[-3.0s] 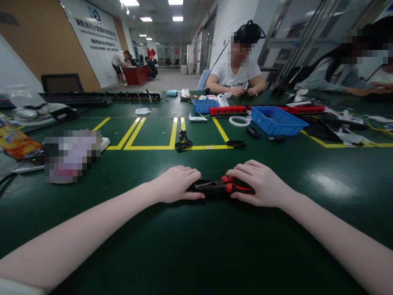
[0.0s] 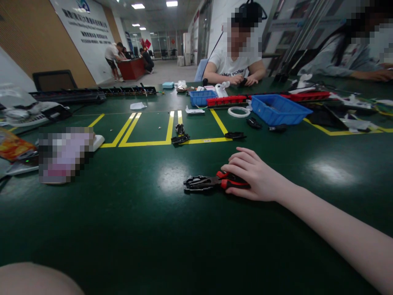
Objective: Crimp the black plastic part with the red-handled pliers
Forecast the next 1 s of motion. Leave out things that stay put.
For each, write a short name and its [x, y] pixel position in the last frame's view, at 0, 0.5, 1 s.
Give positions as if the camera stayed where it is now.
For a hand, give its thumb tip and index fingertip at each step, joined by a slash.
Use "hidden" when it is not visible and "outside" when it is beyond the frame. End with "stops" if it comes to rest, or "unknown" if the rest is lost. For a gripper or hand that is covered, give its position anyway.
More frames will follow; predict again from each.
red-handled pliers: [222, 180] [223, 179] [228, 174]
right hand: [227, 189]/[221, 171] [228, 189]/[223, 169] [233, 183]/[227, 164]

